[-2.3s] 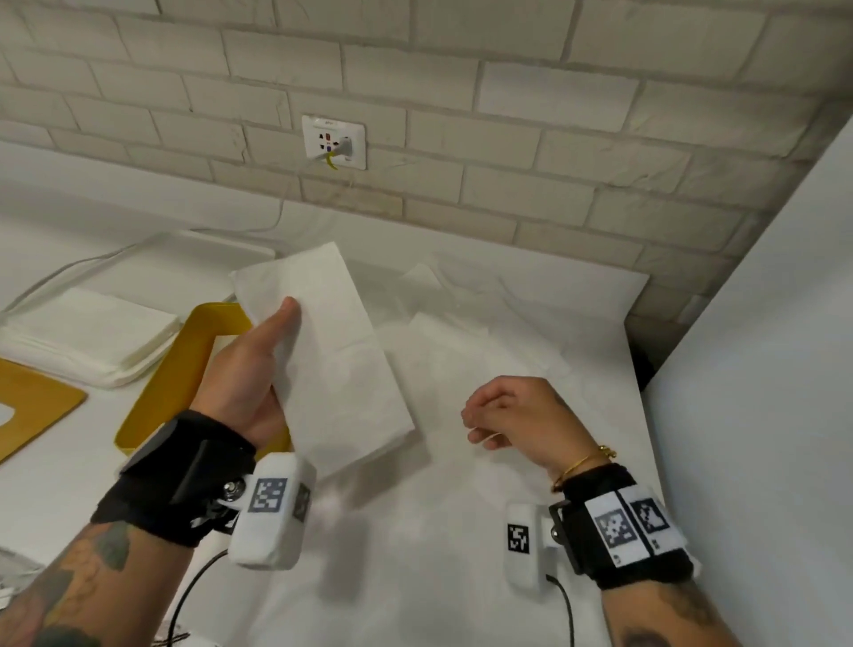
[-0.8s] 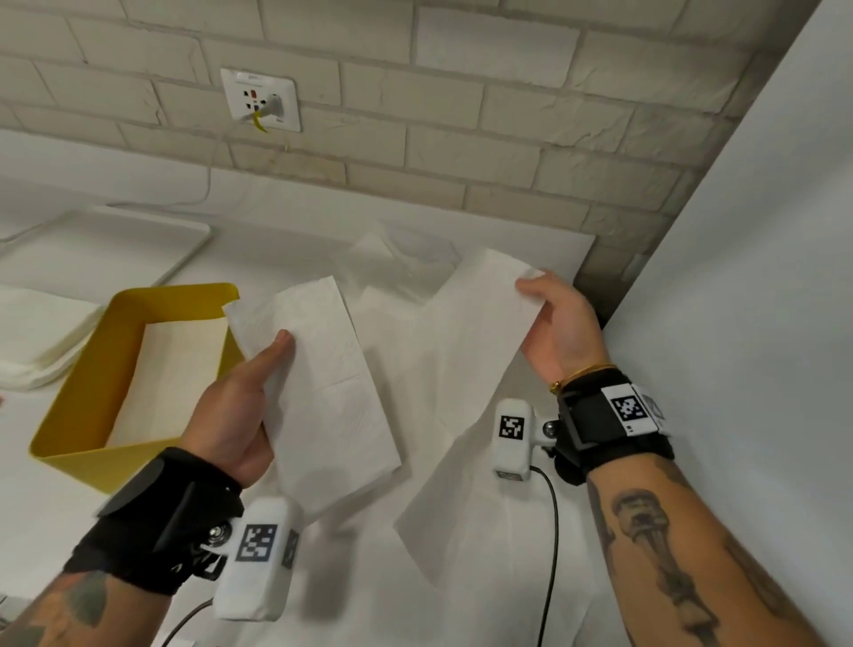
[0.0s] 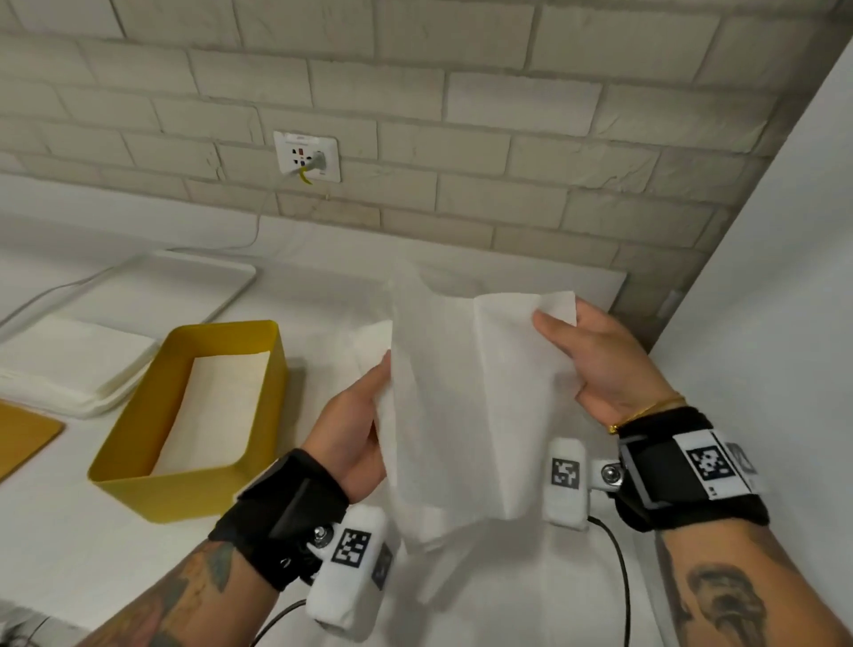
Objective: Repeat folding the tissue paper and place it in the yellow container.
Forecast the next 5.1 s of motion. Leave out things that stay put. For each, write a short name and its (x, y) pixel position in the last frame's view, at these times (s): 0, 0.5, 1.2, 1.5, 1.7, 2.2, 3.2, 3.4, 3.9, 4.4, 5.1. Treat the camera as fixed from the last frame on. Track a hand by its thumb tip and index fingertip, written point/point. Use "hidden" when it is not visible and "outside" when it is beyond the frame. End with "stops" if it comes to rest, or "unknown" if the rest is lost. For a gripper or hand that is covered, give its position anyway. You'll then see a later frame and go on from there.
stack of folded white tissues: (378, 344) (379, 379) (335, 373) (352, 386) (364, 384) (378, 432) (430, 435) (422, 417) (400, 373) (359, 366) (350, 399)
white tissue sheet: (469, 407) (465, 418) (440, 412) (435, 431) (416, 416) (432, 430) (433, 435) (424, 417) (403, 373) hidden hidden
white tissue sheet: hidden hidden hidden hidden hidden hidden hidden hidden hidden (490, 462) (475, 446)
left hand: (396, 369)/(431, 385) (421, 401)/(432, 386) (377, 387)/(389, 370) (387, 403)/(399, 390) (395, 404)/(418, 394) (386, 371)/(417, 377) (410, 376)/(441, 389) (406, 361)/(429, 367) (386, 315)/(399, 319) (354, 349)/(359, 334) (341, 383)/(350, 373)
right hand: (535, 315)/(522, 304) (498, 355)/(497, 338) (507, 379)/(510, 379) (460, 390)/(469, 347) (384, 449)/(397, 385) (479, 374)/(483, 376) (462, 375)/(463, 370) (457, 369)/(472, 359) (424, 447)/(435, 457) (485, 424)/(477, 412) (434, 446)/(438, 448)

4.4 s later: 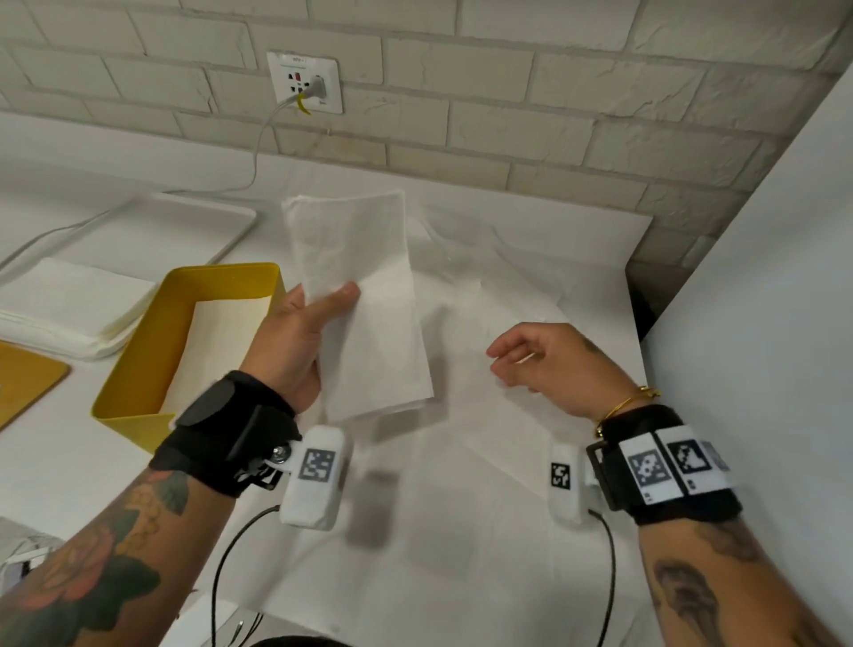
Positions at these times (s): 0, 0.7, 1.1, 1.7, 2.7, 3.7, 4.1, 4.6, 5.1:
stack of folded white tissues: (364, 307) (355, 342) (364, 405) (391, 409) (368, 366) (368, 369) (390, 368) (422, 383) (440, 349)
white tissue sheet: (500, 407) (485, 391) (463, 328) (459, 368) (452, 355) (524, 354) (460, 376) (451, 375) (443, 349)
left hand: (358, 289)/(363, 272) (346, 325)/(355, 315) (364, 334)/(384, 333) (399, 372)/(397, 351) (366, 335)/(375, 317) (349, 314)/(362, 309) (396, 291)/(426, 290) (394, 294)/(446, 308) (416, 288)/(440, 286)
right hand: (495, 369)/(487, 357) (442, 391)/(446, 393) (511, 257)/(516, 252) (525, 325)/(527, 319) (536, 335)/(528, 324) (546, 304)/(550, 260) (462, 297)/(461, 264) (447, 301)/(457, 271) (435, 335)/(468, 286)

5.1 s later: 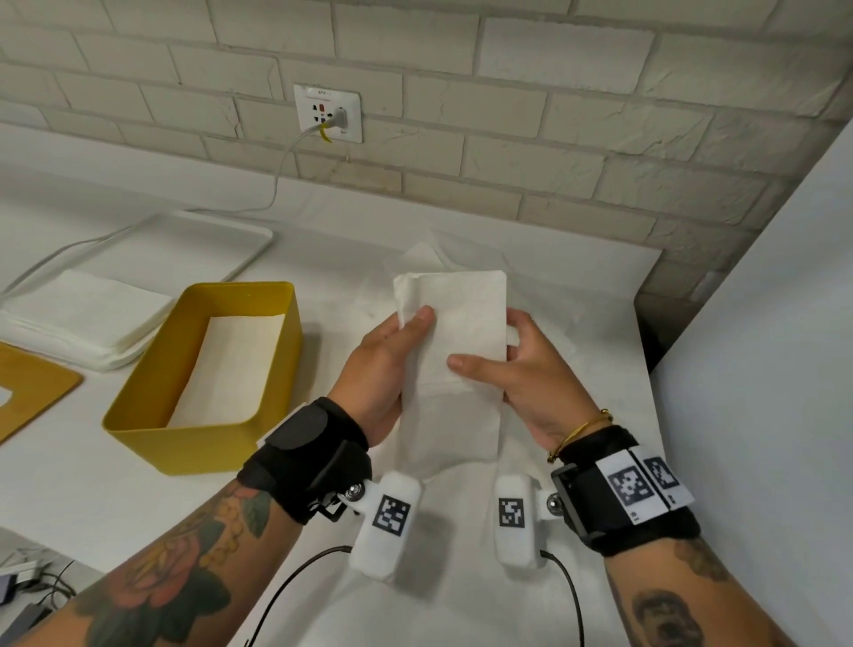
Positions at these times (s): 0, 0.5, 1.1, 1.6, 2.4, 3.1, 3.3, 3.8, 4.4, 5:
stack of folded white tissues: (450, 374) (447, 354) (452, 333) (451, 336) (356, 312) (392, 375) (409, 409) (409, 429) stops
white tissue sheet: hidden hidden hidden hidden (461, 381) (519, 407) (523, 408) (475, 391) (472, 396) (513, 353)
left hand: (429, 312)/(452, 311) (432, 301)/(445, 293) (431, 368)/(428, 327) (440, 324)/(432, 307) (339, 272)/(356, 276) (379, 332)/(395, 338) (401, 367)/(413, 375) (397, 390)/(408, 399) stops
right hand: (446, 360)/(479, 312) (450, 351)/(448, 330) (459, 350)/(449, 327) (453, 353)/(444, 325) (459, 383)/(480, 412) (545, 382)/(549, 384) (539, 408)/(540, 392) (467, 374)/(488, 374) (513, 371)/(514, 364) (534, 330)/(532, 327)

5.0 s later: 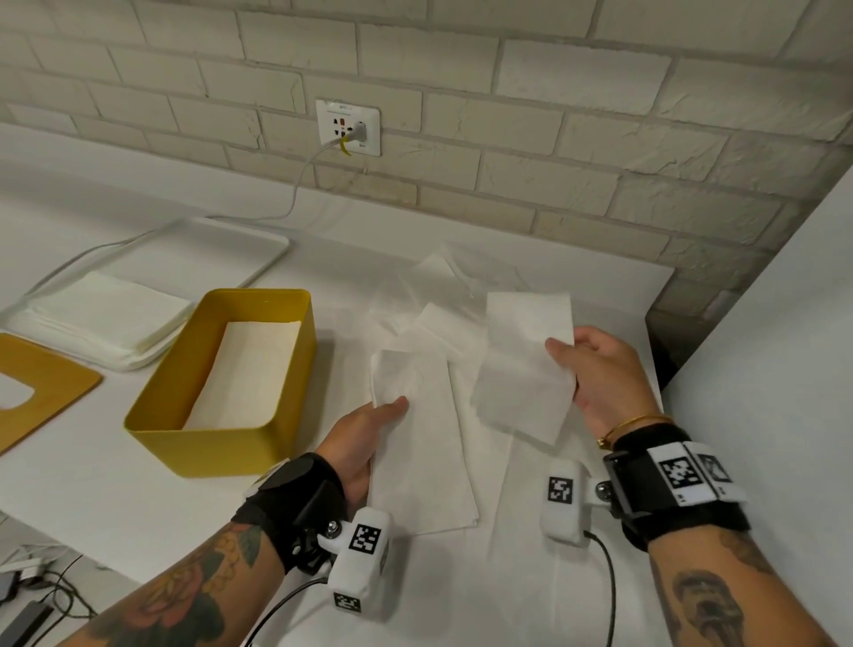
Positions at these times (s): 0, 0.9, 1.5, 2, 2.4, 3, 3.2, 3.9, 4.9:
stack of folded white tissues: (421, 440) (414, 438) (408, 414) (408, 420) (386, 401) (377, 360) (377, 343) (410, 367) (386, 391)
white tissue sheet: (525, 367) (417, 436) hidden hidden hidden hidden hidden hidden hidden
white tissue sheet: hidden hidden (496, 447) (498, 442) (510, 384) (519, 344) (517, 322) (482, 383) (462, 400)
left hand: (408, 402)/(421, 409) (406, 397)/(424, 408) (393, 367)/(409, 371) (392, 373)/(407, 376) (369, 358)/(388, 361) (359, 316)/(370, 316) (361, 297)/(374, 301) (437, 308)/(463, 310) (408, 344)/(424, 342)
right hand: (547, 344)/(545, 341) (424, 409)/(432, 406) (538, 404)/(537, 378) (518, 401)/(534, 398) (551, 342)/(555, 335) (535, 263)/(537, 264) (531, 247)/(541, 248) (468, 287)/(475, 283) (532, 320)/(528, 322)

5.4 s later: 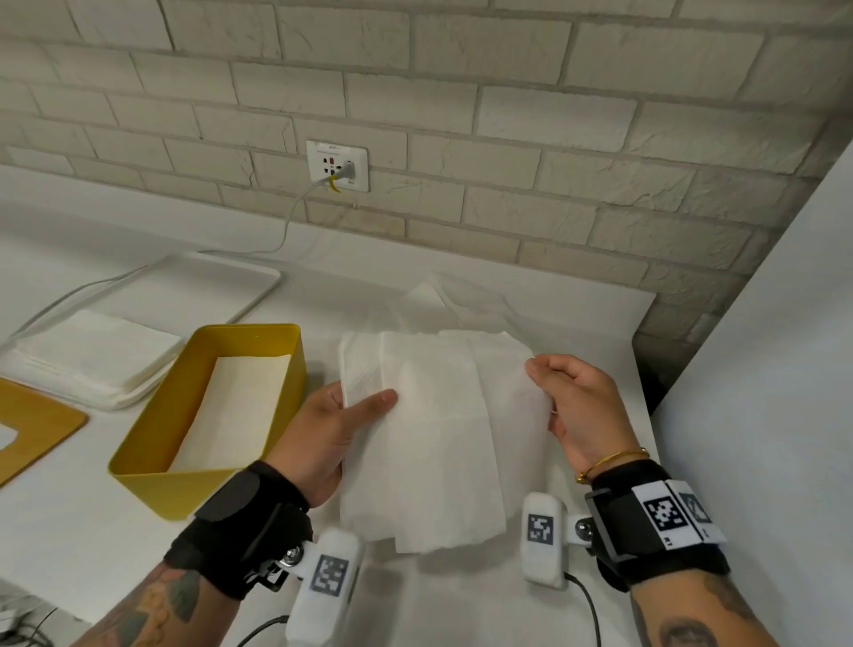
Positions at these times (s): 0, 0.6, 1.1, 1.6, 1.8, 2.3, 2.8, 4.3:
stack of folded white tissues: (369, 438) (359, 413) (381, 388) (416, 410) (426, 408) (402, 370) (419, 412) (386, 377)
white tissue sheet: (453, 438) (427, 412) (475, 359) (435, 404) (436, 405) (406, 370) hidden hidden
left hand: (392, 398)/(404, 386) (380, 376)/(391, 359) (361, 343)/(384, 338) (378, 335)/(426, 342) (378, 330)/(428, 342) (369, 313)/(396, 323) (388, 313)/(420, 324) (377, 349)/(391, 347)
right hand: (528, 366)/(526, 364) (492, 342)/(480, 369) (500, 328)/(493, 300) (453, 347)/(457, 329) (452, 348)/(461, 328) (434, 457)/(455, 406) (416, 422)/(414, 383) (429, 451)/(408, 391)

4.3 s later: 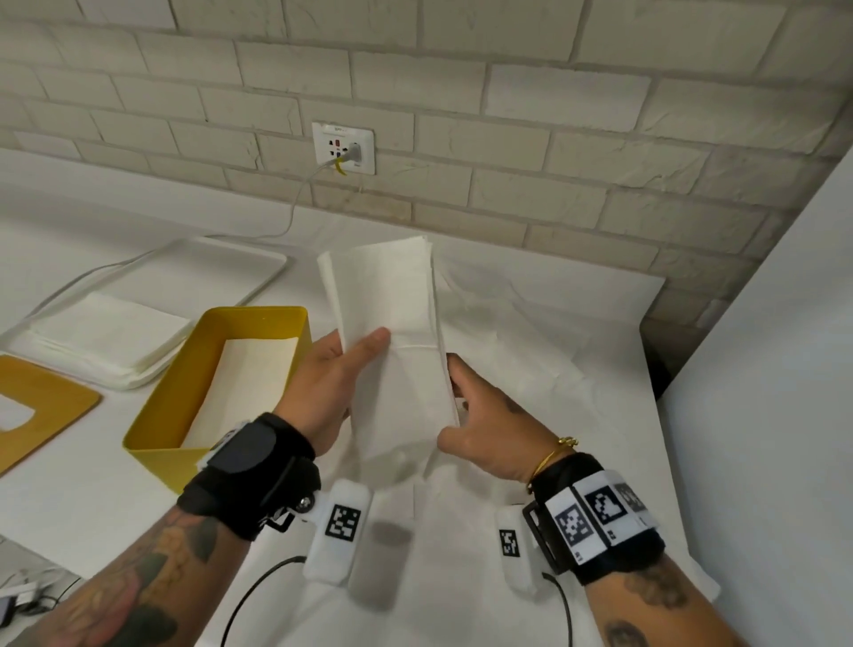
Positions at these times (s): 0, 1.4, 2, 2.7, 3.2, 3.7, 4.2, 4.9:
stack of folded white tissues: (393, 358) (414, 394) (402, 382) (398, 393) (429, 391) (419, 405) (427, 413) (461, 392)
white tissue sheet: hidden (480, 312) (490, 384) (493, 366) (504, 342) (474, 375) (490, 393) (463, 391)
left hand: (384, 330)/(399, 328) (393, 345)/(405, 336) (398, 344)/(407, 332) (379, 338)/(403, 329) (393, 337)/(417, 334) (410, 350)/(432, 344) (427, 358)/(451, 355) (416, 319)/(440, 316)
right hand: (435, 430)/(415, 372) (517, 340)/(531, 349) (515, 349)/(502, 351) (567, 318)/(547, 307) (515, 288)/(488, 283) (474, 337)/(464, 324) (499, 329)/(482, 341) (474, 315)/(473, 304)

